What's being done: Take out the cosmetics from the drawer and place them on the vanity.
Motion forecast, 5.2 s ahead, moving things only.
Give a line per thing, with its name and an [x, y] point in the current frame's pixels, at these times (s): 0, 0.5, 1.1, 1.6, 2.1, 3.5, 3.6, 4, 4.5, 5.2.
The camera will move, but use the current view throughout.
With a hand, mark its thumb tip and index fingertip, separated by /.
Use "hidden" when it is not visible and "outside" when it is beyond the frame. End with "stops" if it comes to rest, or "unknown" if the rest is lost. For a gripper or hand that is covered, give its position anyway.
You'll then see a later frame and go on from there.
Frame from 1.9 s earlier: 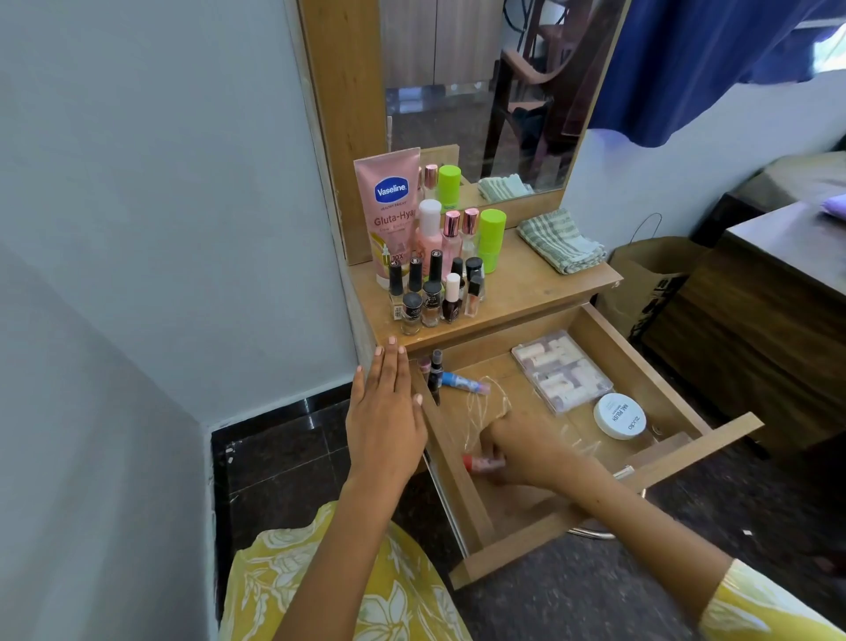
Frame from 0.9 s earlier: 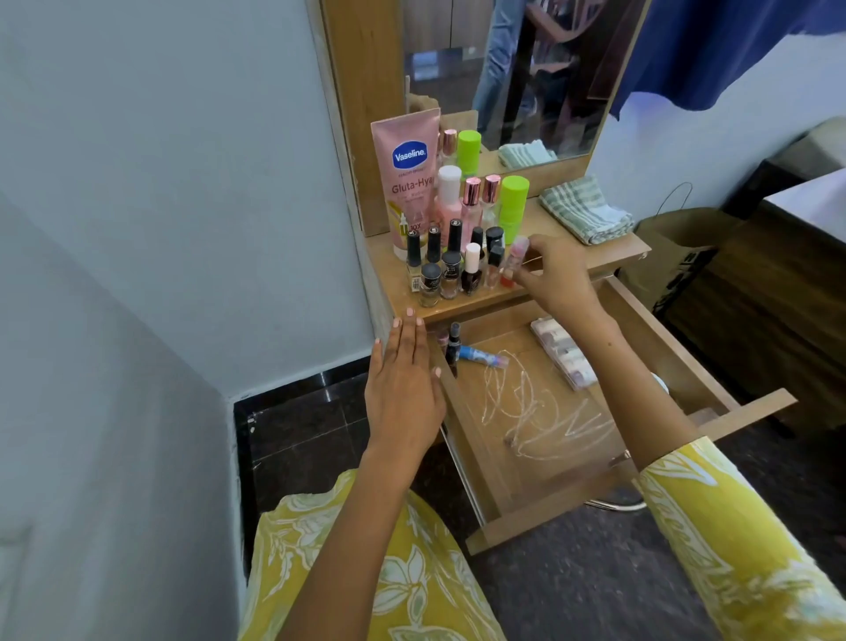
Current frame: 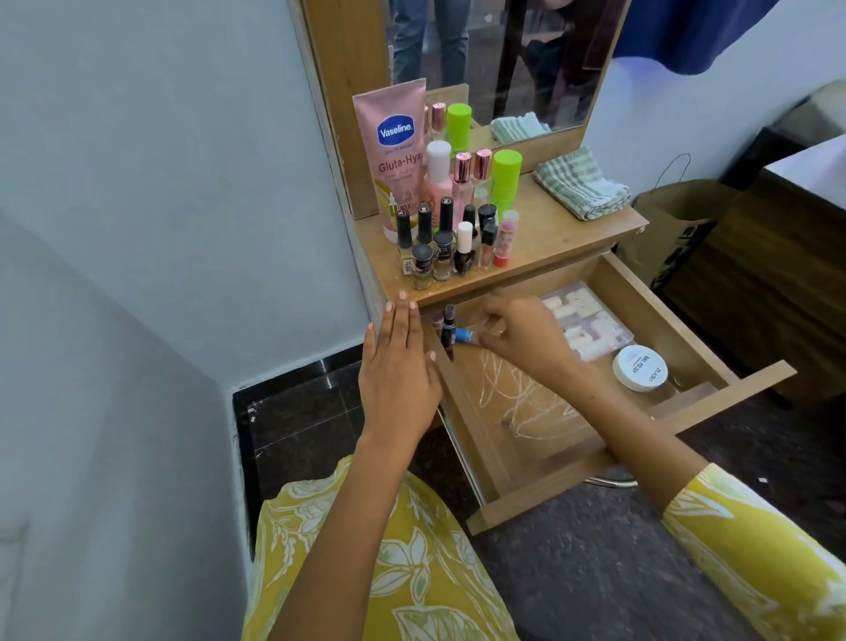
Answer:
dark maroon nail polish bottle: [448, 338] [449, 335] [538, 244] [520, 233] stops
blue lip balm tube: [467, 336] [467, 336] [467, 336] [467, 336] [472, 335] [442, 305] [432, 306] [379, 272] [398, 263] [398, 263]
left hand: [427, 340]/[407, 290] [428, 339]/[406, 290] [429, 338]/[407, 289] [431, 337]/[406, 288] [431, 338]/[407, 288] [453, 328]/[430, 298] [441, 315]/[426, 297] [398, 283]/[377, 271] [410, 277]/[393, 263] [428, 334]/[403, 292]
right hand: [478, 333]/[474, 321] [450, 349]/[450, 335] [539, 240]/[550, 220] [529, 248]/[534, 218] [487, 341]/[486, 336] [440, 319]/[450, 291] [431, 320]/[439, 292] [465, 322]/[469, 320] [469, 331]/[468, 328] [464, 338]/[447, 306]

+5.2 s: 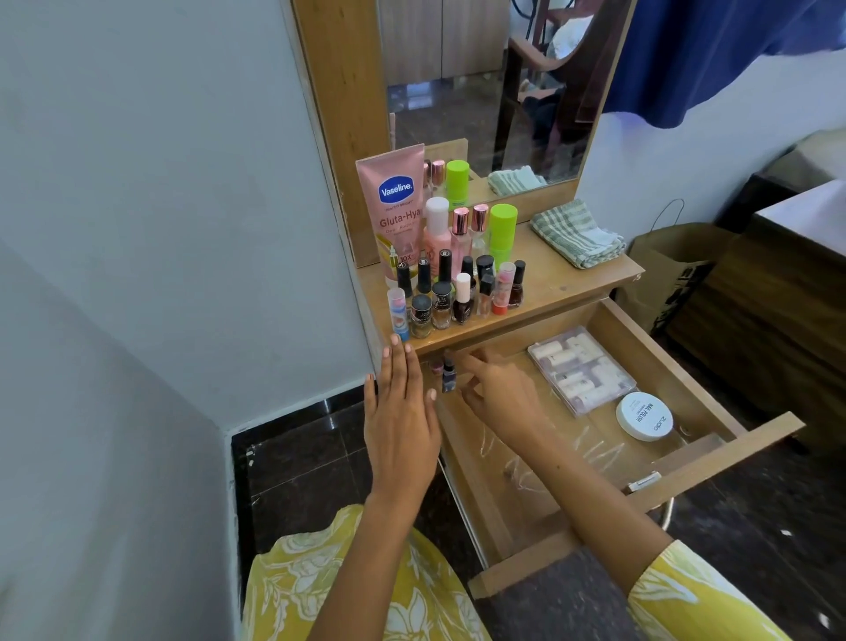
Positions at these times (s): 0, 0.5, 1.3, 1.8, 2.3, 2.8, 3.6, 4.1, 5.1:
small blue spray bottle: [448, 373] [472, 387] [548, 285] [536, 277] stops
pink lip balm with yellow base: hidden [437, 377] [437, 377] [437, 377] [437, 377] [446, 382] [523, 307] [482, 303] [476, 297]
left hand: [427, 383]/[402, 341] [428, 385]/[402, 342] [434, 385]/[407, 342] [431, 385]/[406, 341] [428, 385]/[402, 341] [428, 386]/[401, 339] [496, 371]/[470, 320] stops
right hand: [465, 385]/[446, 353] [474, 383]/[480, 363] [547, 273]/[555, 255] [537, 279]/[546, 260] [517, 326]/[526, 308] [454, 379]/[456, 371] [522, 305]/[535, 281] [477, 301]/[495, 284] [557, 405]/[586, 362]

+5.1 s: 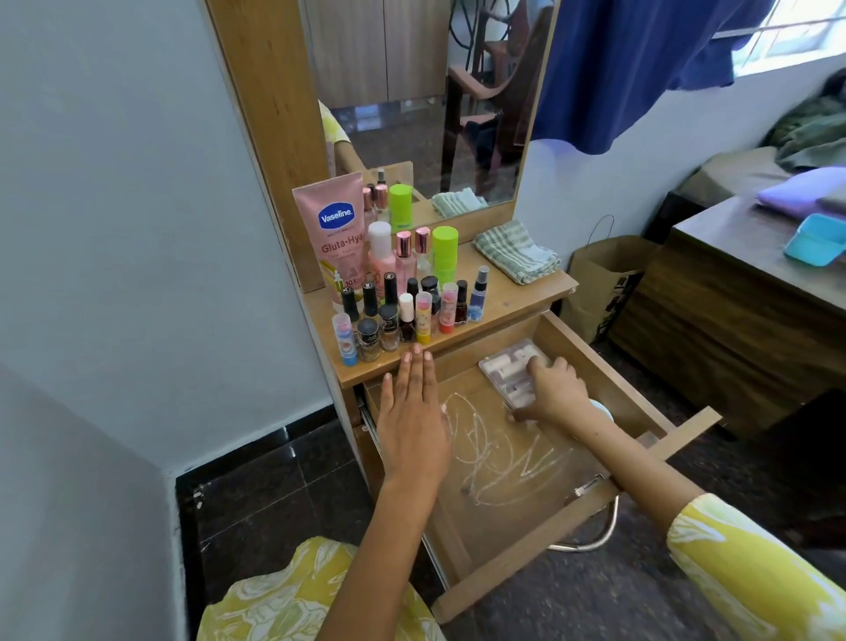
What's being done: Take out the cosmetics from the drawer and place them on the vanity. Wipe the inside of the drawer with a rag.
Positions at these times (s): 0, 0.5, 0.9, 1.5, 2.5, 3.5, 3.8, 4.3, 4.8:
clear plastic box of press-on nails: [522, 375] [523, 382] [565, 312] [498, 260] [494, 268] stops
round white cream jar: [599, 412] [599, 412] [599, 412] [599, 412] [561, 401] [491, 266] stops
green and white checked rag: [517, 251] [517, 251] [517, 251] [517, 251] [517, 251] [538, 244] [566, 267] [557, 319] [535, 355]
left hand: [440, 389]/[419, 341] [443, 388]/[420, 341] [444, 388]/[420, 340] [443, 388]/[420, 340] [446, 386]/[424, 338] [541, 328]/[538, 282] [530, 327]/[534, 277] [515, 336]/[523, 283] [483, 375]/[493, 327]
right hand: [508, 417]/[533, 373] [506, 408]/[539, 376] [549, 347]/[585, 312] [482, 288]/[507, 262] [547, 422]/[554, 376] [561, 285]/[551, 252] [543, 306]/[547, 276] [565, 333]/[563, 309] [540, 356]/[536, 335]

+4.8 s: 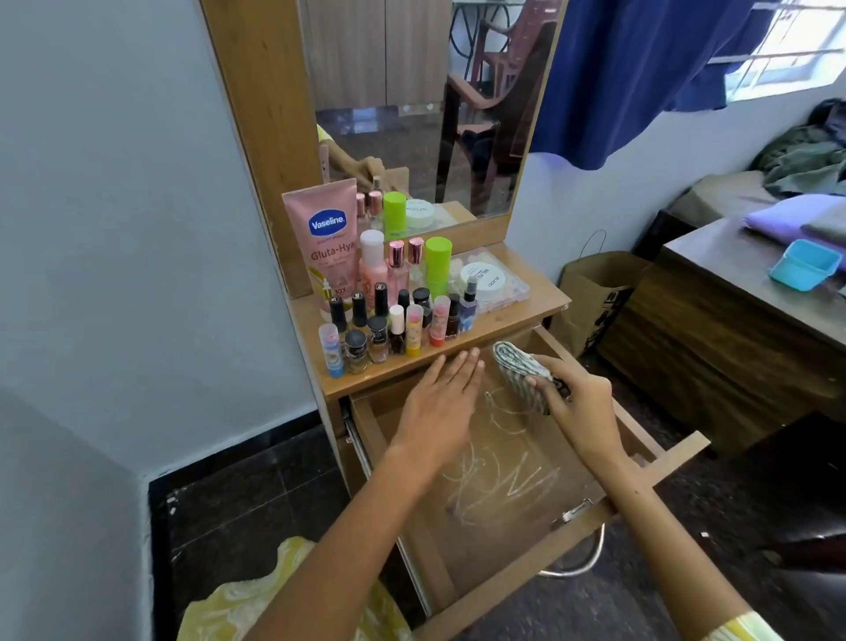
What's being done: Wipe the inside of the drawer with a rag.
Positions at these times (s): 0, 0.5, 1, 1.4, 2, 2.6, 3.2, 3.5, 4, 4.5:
green and white checked rag: [525, 374] [468, 427] [436, 430] [450, 452] [409, 432] [464, 430] [422, 429] [459, 407] [516, 378] [413, 439]
left hand: [472, 392]/[484, 344] [402, 465]/[383, 407] [402, 480]/[383, 418] [400, 480]/[382, 420] [398, 479]/[387, 421] [410, 487]/[396, 419] stops
right hand: [530, 375]/[527, 353] [481, 447]/[462, 432] [429, 467]/[420, 417] [442, 476]/[431, 429] [402, 464]/[387, 426] [453, 465]/[453, 415] [418, 478]/[409, 426] [473, 432]/[452, 395] [496, 400]/[512, 364] [415, 479]/[386, 433]

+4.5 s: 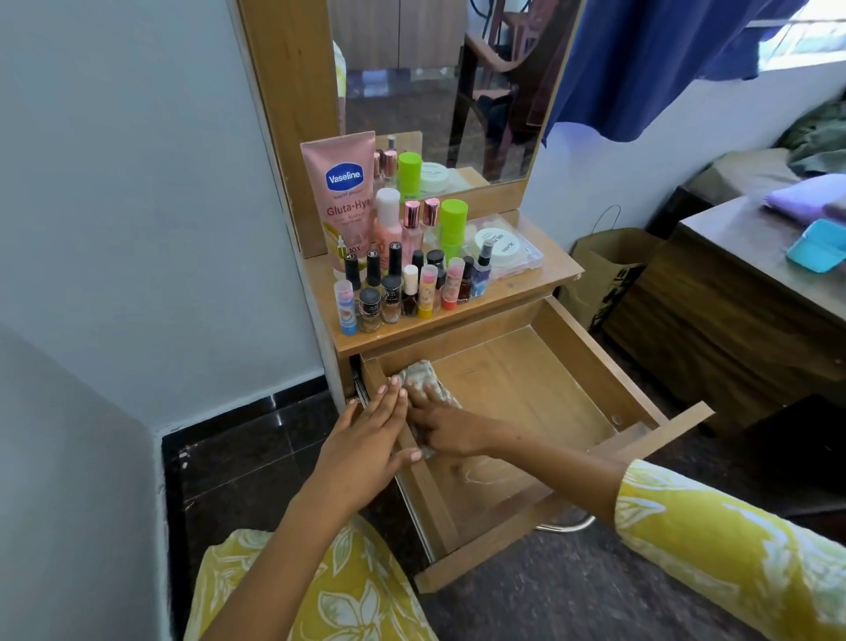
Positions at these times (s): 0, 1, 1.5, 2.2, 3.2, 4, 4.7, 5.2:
green and white checked rag: [426, 394] [502, 432] [455, 460] [550, 409] [534, 419] [548, 358] [551, 409] [565, 382]
left hand: [419, 442]/[405, 380] [421, 443]/[404, 380] [419, 446]/[405, 381] [432, 455]/[411, 384] stops
right hand: [423, 435]/[396, 392] [513, 433]/[507, 421] [470, 476]/[429, 449] [481, 435]/[529, 400] [459, 452]/[502, 410] [474, 384]/[519, 345] [480, 431]/[517, 387] [496, 405]/[556, 386]

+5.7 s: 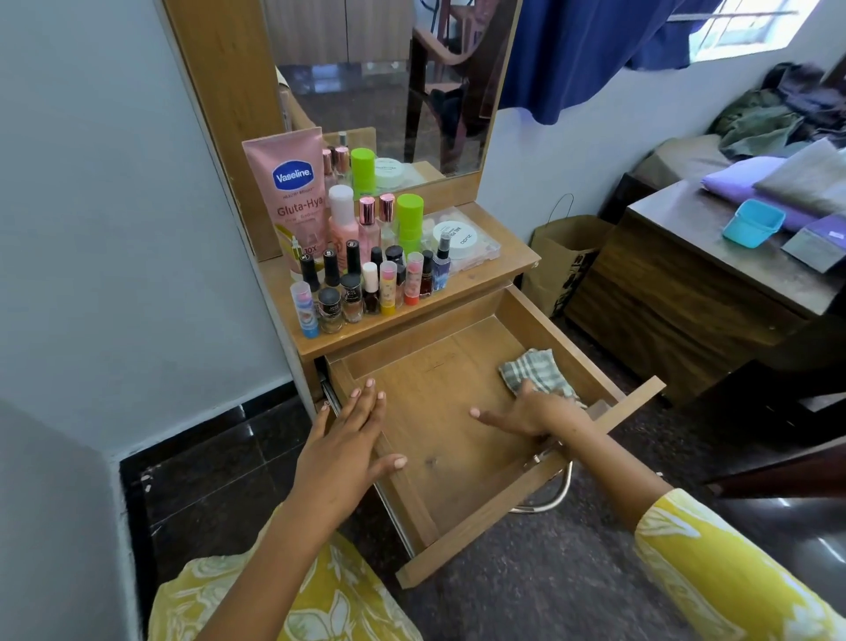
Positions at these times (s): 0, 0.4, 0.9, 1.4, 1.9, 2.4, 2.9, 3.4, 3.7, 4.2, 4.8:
green and white checked rag: [538, 378] [516, 358] [502, 396] [539, 377] [512, 352] [516, 356] [496, 331] [425, 358] [391, 378] [507, 334] [490, 218]
left hand: [403, 447]/[381, 382] [402, 447]/[380, 381] [399, 447]/[376, 378] [403, 448]/[384, 381] [402, 449]/[381, 382] [402, 448]/[379, 382] [404, 446]/[379, 379] [401, 449]/[380, 380] [402, 448]/[372, 383] [459, 369]/[444, 311] [467, 337]/[459, 286]
right hand: [473, 408]/[528, 377] [467, 387]/[516, 352] [439, 427]/[485, 380] [462, 408]/[525, 366] [452, 386]/[500, 347] [457, 380]/[505, 354] [471, 348]/[482, 327] [423, 372]/[420, 372] [392, 398]/[386, 393] [515, 328]/[509, 312] [511, 220]/[500, 216]

